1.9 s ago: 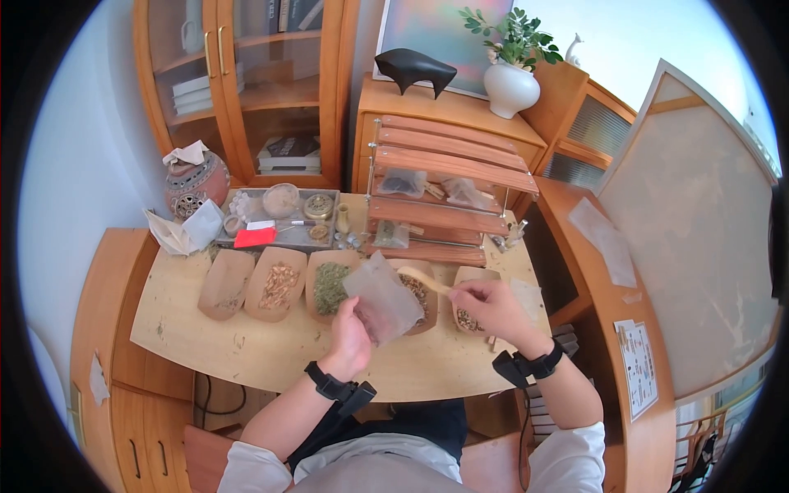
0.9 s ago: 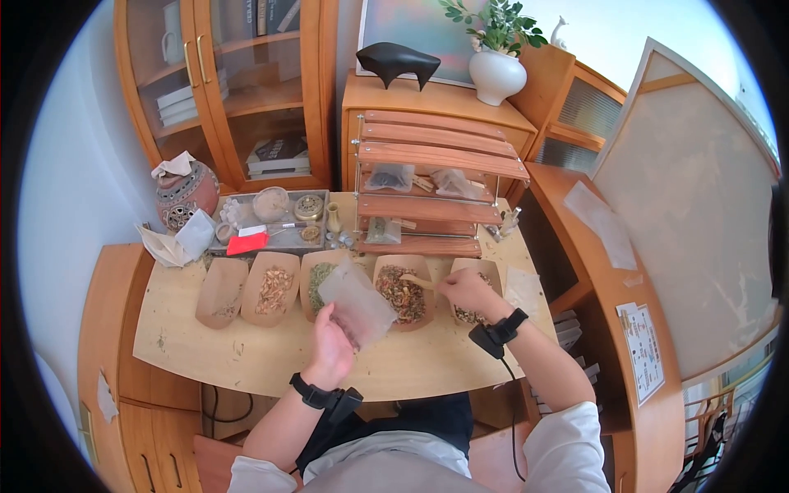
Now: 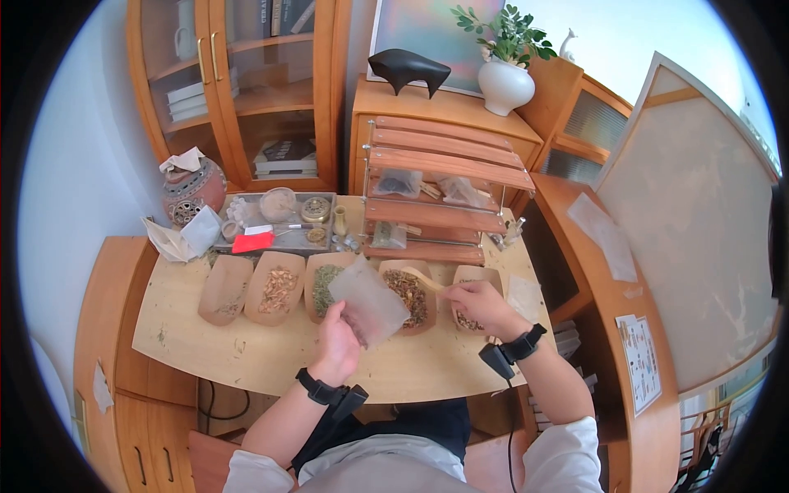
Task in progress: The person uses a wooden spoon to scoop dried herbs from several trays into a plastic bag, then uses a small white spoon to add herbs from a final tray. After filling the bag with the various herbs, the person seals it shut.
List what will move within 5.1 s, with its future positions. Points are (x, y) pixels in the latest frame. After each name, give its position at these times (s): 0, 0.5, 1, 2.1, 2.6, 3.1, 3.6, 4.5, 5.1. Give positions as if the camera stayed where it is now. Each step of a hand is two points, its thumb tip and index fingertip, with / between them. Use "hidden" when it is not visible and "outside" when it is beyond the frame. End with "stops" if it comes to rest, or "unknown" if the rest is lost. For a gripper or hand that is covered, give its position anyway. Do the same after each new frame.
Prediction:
wooden spoon-like tongs: (441, 290) (427, 298) (452, 304) (441, 291) (426, 297) (443, 280) (446, 291) (435, 291) (428, 292)
right hand: (449, 294)/(440, 297) (437, 301)/(431, 307) (461, 304)/(465, 310) (449, 297)/(441, 302) (434, 302)/(433, 304) (446, 283)/(448, 283) (448, 291)/(454, 295) (443, 292)/(435, 298) (439, 298)/(435, 300)

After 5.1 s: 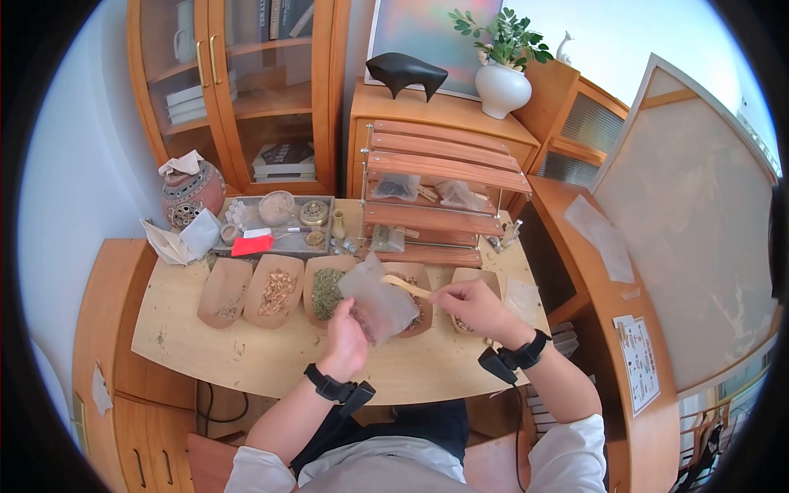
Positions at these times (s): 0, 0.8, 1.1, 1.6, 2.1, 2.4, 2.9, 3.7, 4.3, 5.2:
translucent plastic bag: (377, 299) (355, 268) (356, 271) (351, 278) (355, 282) (355, 282) (356, 283) (366, 286) (361, 284) (353, 278)
wooden spoon-like tongs: (427, 295) (443, 315) (445, 320) (431, 308) (428, 303) (444, 291) (424, 297) (432, 276) (432, 286) (426, 309)
left hand: (352, 296)/(364, 297) (330, 265)/(349, 260) (333, 267)/(352, 264) (329, 273)/(348, 269) (332, 277)/(350, 274) (332, 277)/(350, 274) (334, 278)/(352, 273) (340, 282)/(359, 278) (336, 278)/(354, 275) (328, 275)/(348, 270)
right hand: (437, 300)/(433, 302) (445, 319)/(451, 320) (447, 325)/(457, 323) (438, 311)/(445, 314) (430, 306)/(436, 310) (445, 296)/(452, 297) (425, 298)/(432, 302) (438, 282)/(437, 289) (438, 290)/(441, 295) (425, 312)/(430, 313)

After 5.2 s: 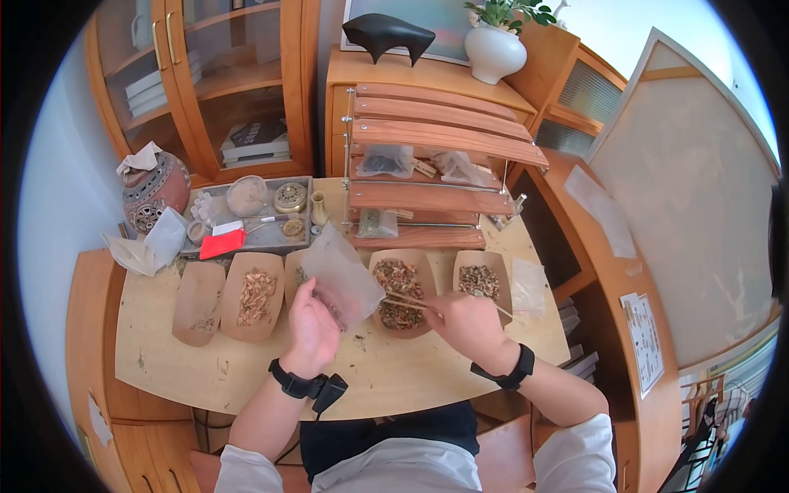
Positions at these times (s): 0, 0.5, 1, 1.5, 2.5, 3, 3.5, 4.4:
translucent plastic bag: (341, 276) (343, 276) (346, 279) (357, 283) (349, 280) (349, 280) (349, 279) (362, 287)
wooden spoon-like tongs: (432, 307) (439, 293) (434, 299) (446, 281) (451, 307) (430, 300) (431, 297) (418, 283)
left hand: (312, 276)/(335, 266) (314, 277)/(336, 268) (318, 278)/(339, 267) (327, 280)/(346, 272) (319, 278)/(340, 270) (319, 278)/(342, 267) (319, 278)/(339, 270) (331, 282)/(353, 274)
right hand: (432, 311)/(436, 310) (446, 295)/(451, 300) (433, 302)/(435, 302) (455, 288)/(453, 287) (459, 309)/(466, 314) (431, 302)/(434, 307) (435, 301)/(435, 302) (430, 290)/(430, 292)

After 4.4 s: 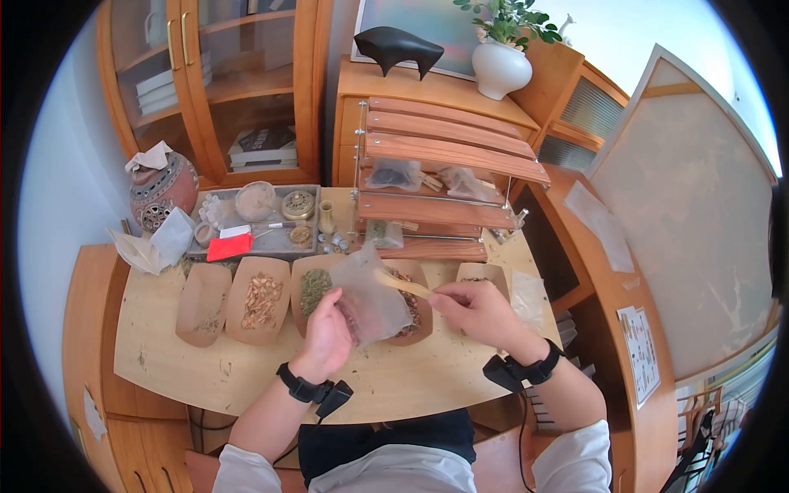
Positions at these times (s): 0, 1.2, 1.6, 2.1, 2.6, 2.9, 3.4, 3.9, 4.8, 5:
translucent plastic bag: (369, 295) (347, 283) (348, 283) (353, 285) (365, 291) (354, 288) (349, 284) (348, 284) (350, 285) (357, 288)
wooden spoon-like tongs: (424, 292) (429, 294) (427, 303) (440, 288) (415, 294) (441, 287) (444, 310) (429, 309) (437, 291) (438, 278)
left hand: (339, 289)/(360, 283) (318, 280)/(340, 271) (320, 282)/(340, 272) (324, 283)/(344, 275) (334, 286)/(356, 278) (325, 283)/(345, 275) (321, 282)/(341, 272) (320, 282)/(340, 271) (321, 282)/(341, 274) (326, 283)/(346, 275)
right hand: (436, 299)/(435, 301) (436, 295)/(437, 299) (423, 306)/(429, 308) (449, 293)/(444, 295) (425, 300)/(421, 301) (447, 295)/(444, 293) (458, 314)/(457, 318) (435, 308)/(437, 315) (448, 297)/(440, 302) (450, 284)/(442, 291)

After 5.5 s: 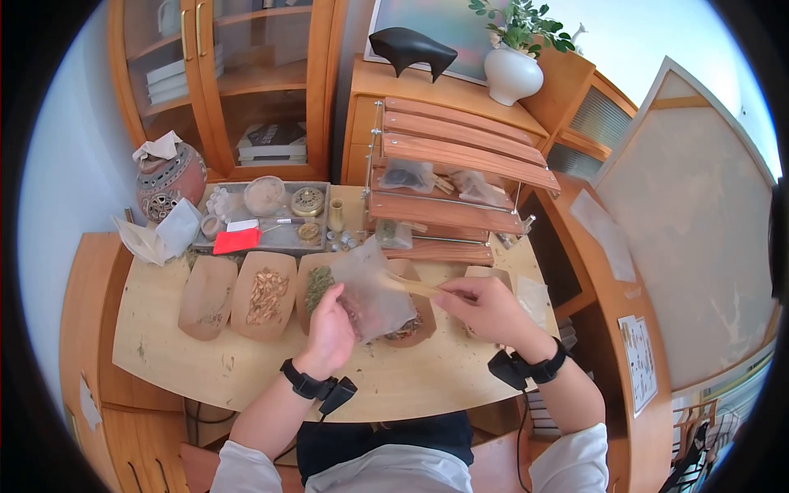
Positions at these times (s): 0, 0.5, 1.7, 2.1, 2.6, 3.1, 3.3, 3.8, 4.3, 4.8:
translucent plastic bag: (372, 292) (354, 292) (354, 264) (354, 275) (354, 280) (357, 279) (355, 280) (369, 286) (364, 284) (352, 281)
wooden spoon-like tongs: (432, 291) (449, 306) (436, 308) (430, 291) (438, 297) (430, 305) (433, 301) (443, 277) (453, 286) (444, 307)
left hand: (341, 284)/(359, 279) (329, 281)/(351, 270) (329, 263)/(351, 249) (328, 272)/(350, 261) (328, 276)/(350, 267) (329, 278)/(350, 269) (330, 278)/(350, 270) (342, 281)/(361, 275) (336, 280)/(356, 273) (326, 275)/(348, 266)
right hand: (441, 301)/(442, 296) (453, 313)/(455, 310) (431, 311)/(435, 315) (442, 296)/(443, 295) (448, 298)/(451, 304) (427, 310)/(429, 307) (437, 305)/(434, 305) (455, 285)/(448, 289) (460, 295)/(461, 300) (437, 315)/(450, 317)

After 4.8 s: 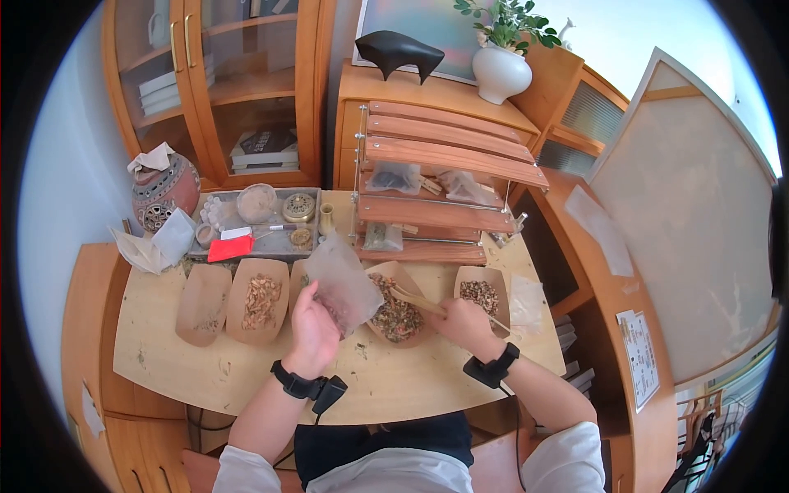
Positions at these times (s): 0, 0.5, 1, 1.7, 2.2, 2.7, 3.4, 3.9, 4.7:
translucent plastic bag: (341, 285) (340, 284) (342, 283) (343, 285) (345, 284) (360, 289) (351, 285) stops
wooden spoon-like tongs: (435, 308) (445, 312) (432, 299) (444, 304) (430, 308) (446, 286) (445, 283) (434, 293) (432, 298)
left hand: (315, 279)/(337, 270) (315, 279)/(337, 271) (316, 280)/(337, 271) (318, 281)/(338, 272) (320, 281)/(342, 273) (332, 285)/(351, 278) (325, 284)/(345, 276) unknown
right hand: (429, 317)/(442, 318) (442, 321)/(450, 327) (431, 304)/(438, 305) (449, 305)/(455, 311) (430, 311)/(433, 313) (455, 294)/(453, 299) (456, 287)/(455, 291) (442, 291)/(445, 297) (437, 301)/(440, 303)

